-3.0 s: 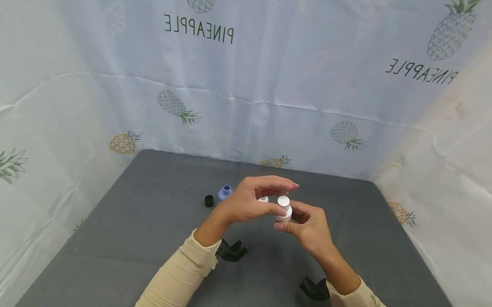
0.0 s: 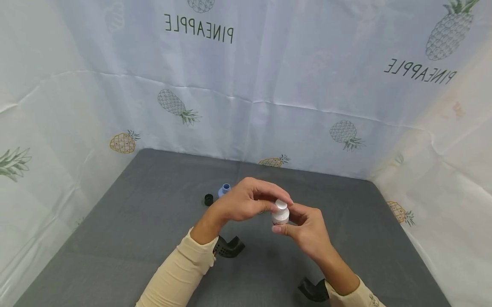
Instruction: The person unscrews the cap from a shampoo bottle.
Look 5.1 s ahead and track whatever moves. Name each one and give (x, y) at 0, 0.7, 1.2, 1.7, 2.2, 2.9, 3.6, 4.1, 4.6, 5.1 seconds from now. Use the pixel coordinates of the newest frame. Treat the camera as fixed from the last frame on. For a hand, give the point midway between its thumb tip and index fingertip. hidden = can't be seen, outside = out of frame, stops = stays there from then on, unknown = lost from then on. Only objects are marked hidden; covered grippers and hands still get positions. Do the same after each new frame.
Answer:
white screw cap: (281, 206) (280, 205) (280, 206) (281, 206) (279, 205) (282, 202) (282, 199) (282, 199) (276, 197) (277, 198)

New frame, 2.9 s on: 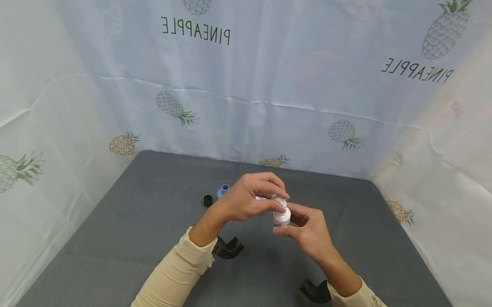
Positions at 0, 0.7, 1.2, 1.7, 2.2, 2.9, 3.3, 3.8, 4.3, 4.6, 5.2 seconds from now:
small white shampoo bottle: (281, 217) (286, 216) (286, 215) (286, 215) (286, 214) (288, 214) (289, 213) (293, 212) (296, 209) (299, 208) (302, 206)
right hand: (275, 219) (280, 218) (281, 218) (280, 218) (280, 217) (282, 217) (283, 215) (286, 215) (291, 212) (293, 210) (297, 206)

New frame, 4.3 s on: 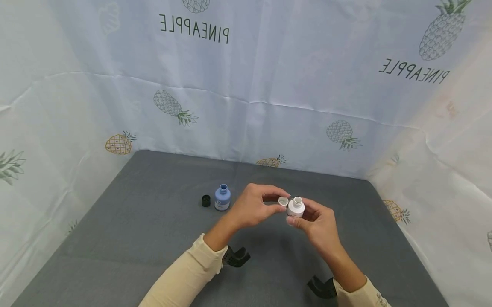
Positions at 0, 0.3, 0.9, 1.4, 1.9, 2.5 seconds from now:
right hand: (290, 211) (292, 209) (296, 206) (298, 203) stops

